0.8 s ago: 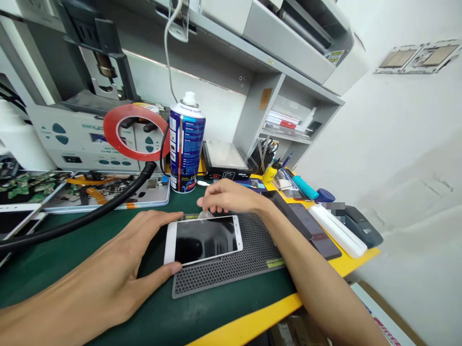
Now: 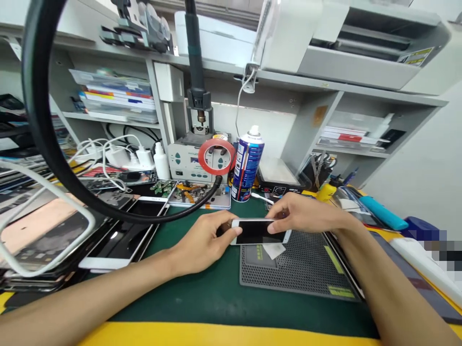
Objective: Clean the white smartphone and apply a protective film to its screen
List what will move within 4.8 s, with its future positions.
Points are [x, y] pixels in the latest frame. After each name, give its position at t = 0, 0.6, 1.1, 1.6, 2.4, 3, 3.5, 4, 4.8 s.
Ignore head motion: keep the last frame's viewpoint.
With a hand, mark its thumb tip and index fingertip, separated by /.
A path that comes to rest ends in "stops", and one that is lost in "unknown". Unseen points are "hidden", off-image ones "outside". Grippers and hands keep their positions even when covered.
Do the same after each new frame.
white smartphone: [260, 232] [248, 202] [329, 214] [353, 238] [350, 240] [356, 241] [351, 236] stops
gold-backed smartphone: [126, 234] [126, 234] [126, 234] [126, 234] [126, 234] [126, 234] [126, 234] [126, 234] [119, 247]
left hand: [242, 227]/[239, 234] [231, 217]/[227, 211] [249, 272]/[259, 248] [246, 269]/[255, 255] [244, 266]/[252, 256] [246, 268]/[253, 254] [252, 299]/[260, 291] [116, 287]/[130, 253] [109, 294]/[120, 279]
right hand: [271, 230]/[271, 234] [260, 189]/[265, 202] [310, 213]/[327, 211] [344, 232]/[352, 219] [335, 232]/[346, 219] [335, 238]/[350, 223] [301, 189]/[301, 192] [245, 209]/[245, 216] [246, 216]/[245, 224]

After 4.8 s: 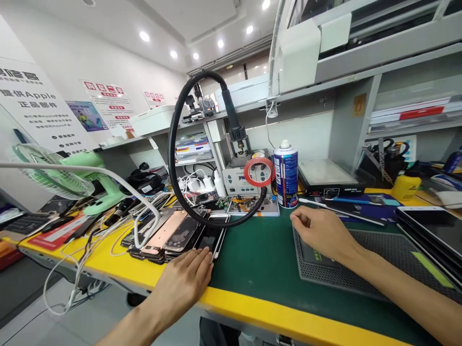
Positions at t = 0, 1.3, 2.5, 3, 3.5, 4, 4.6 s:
gold-backed smartphone: [209, 240] [288, 212] [310, 226] [309, 224] [309, 225] stops
left hand: [210, 266]/[213, 260] [269, 202]/[264, 206] [311, 252]/[321, 240] [310, 254]/[317, 243] [312, 252]/[319, 243] [317, 241]/[320, 242] [317, 243]/[316, 246]
right hand: [293, 218]/[296, 226] [308, 204]/[300, 205] [304, 203]/[306, 206] [302, 203]/[305, 205] [312, 192]/[307, 202] [315, 199]/[318, 213] [308, 204]/[316, 214]

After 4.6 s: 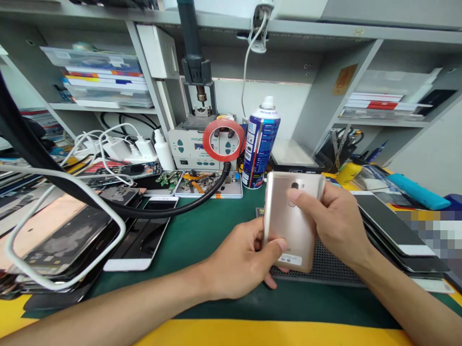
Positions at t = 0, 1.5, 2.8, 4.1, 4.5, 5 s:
gold-backed smartphone: [292, 221] [290, 227] [286, 227] stops
right hand: [290, 192]/[295, 203] [283, 197]/[286, 202] [282, 197]/[280, 200] [279, 202]/[275, 198] stops

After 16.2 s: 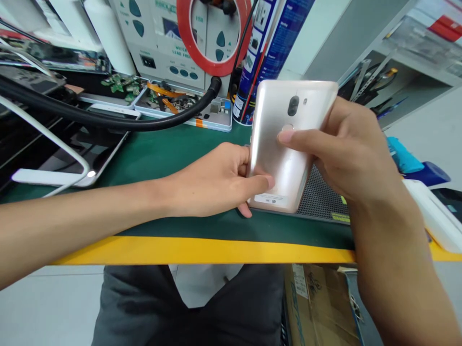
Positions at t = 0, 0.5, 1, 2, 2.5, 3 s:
left hand: [281, 184]/[278, 189] [281, 185]/[279, 190] [282, 185]/[277, 191] [281, 186]/[278, 192] [282, 185]/[278, 191] [291, 158]/[283, 187]
right hand: [283, 132]/[281, 123] [283, 133]/[283, 126] [282, 132]/[284, 124] [285, 131]/[285, 124] [285, 131]/[285, 125] [289, 119]/[284, 125]

